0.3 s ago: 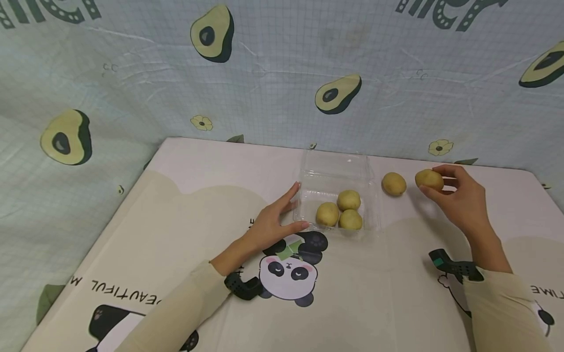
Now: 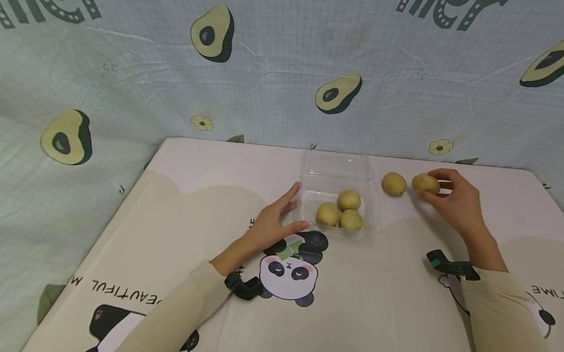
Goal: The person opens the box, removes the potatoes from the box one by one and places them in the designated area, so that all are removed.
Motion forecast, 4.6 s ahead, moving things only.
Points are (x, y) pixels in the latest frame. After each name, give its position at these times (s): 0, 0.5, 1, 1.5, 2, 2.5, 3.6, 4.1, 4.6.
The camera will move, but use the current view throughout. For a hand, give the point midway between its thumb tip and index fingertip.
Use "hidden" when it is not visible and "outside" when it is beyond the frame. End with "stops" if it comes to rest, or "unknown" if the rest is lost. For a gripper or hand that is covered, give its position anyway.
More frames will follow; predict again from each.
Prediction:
right hand: (421, 183) (416, 188) (413, 187) (412, 186) (413, 185) (417, 178) (373, 179) (343, 196) (331, 200)

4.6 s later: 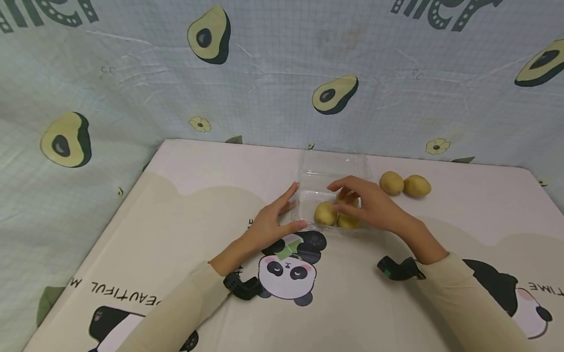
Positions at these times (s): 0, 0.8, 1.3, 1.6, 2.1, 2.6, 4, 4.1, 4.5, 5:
yellow potato: (325, 214) (325, 214) (324, 213) (323, 212) (323, 211) (322, 211) (325, 201) (328, 198) (341, 191) (369, 183)
right hand: (329, 200) (321, 212) (318, 213) (317, 212) (316, 212) (315, 212) (319, 202) (322, 200) (335, 194) (363, 187)

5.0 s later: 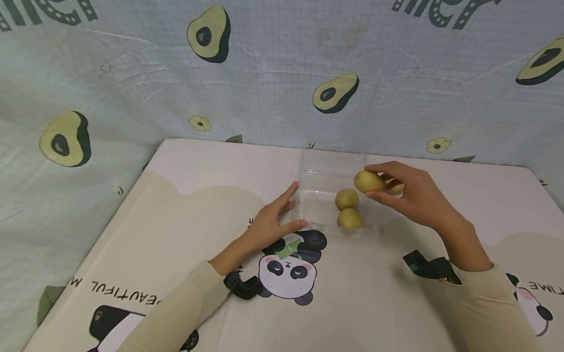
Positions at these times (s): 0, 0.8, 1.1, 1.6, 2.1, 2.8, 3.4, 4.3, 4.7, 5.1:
yellow potato: (369, 182) (399, 185) (416, 187) (440, 181) (449, 178) (452, 185) (445, 191) stops
right hand: (364, 186) (395, 189) (410, 189) (432, 180) (442, 178) (448, 182) (440, 188) stops

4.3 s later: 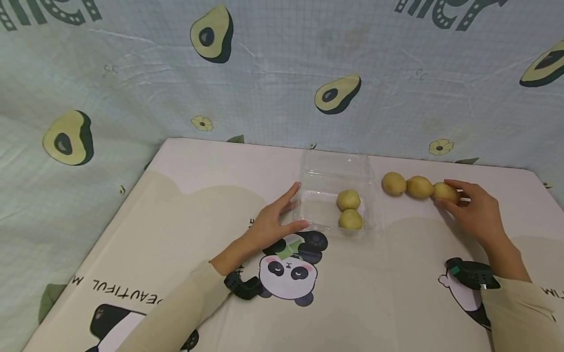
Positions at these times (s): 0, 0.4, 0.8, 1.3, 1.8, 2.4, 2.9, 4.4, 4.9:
right hand: (437, 191) (438, 191) (438, 192) (441, 186) (445, 176) (413, 183) (386, 188) (342, 210) (343, 206)

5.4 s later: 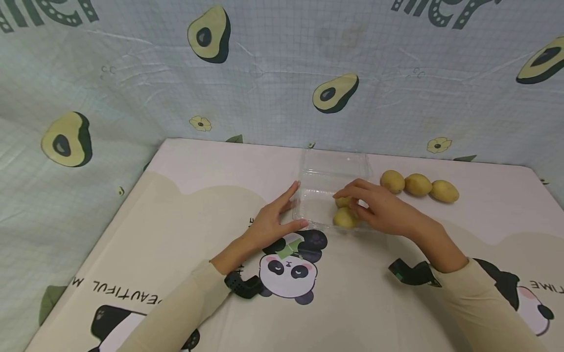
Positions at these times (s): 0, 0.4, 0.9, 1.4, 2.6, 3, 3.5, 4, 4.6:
yellow potato: (345, 218) (338, 215) (334, 214) (327, 212) (322, 209) (320, 208) stops
right hand: (340, 204) (337, 205) (331, 210) (323, 211) (318, 210) (314, 209) stops

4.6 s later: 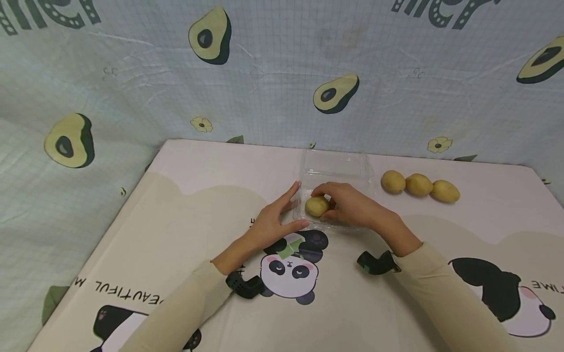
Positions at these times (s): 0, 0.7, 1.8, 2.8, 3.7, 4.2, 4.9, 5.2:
yellow potato: (317, 206) (326, 191) (374, 179) (404, 182) (410, 196) (411, 203) stops
right hand: (314, 208) (322, 195) (370, 185) (401, 187) (408, 199) (405, 206) stops

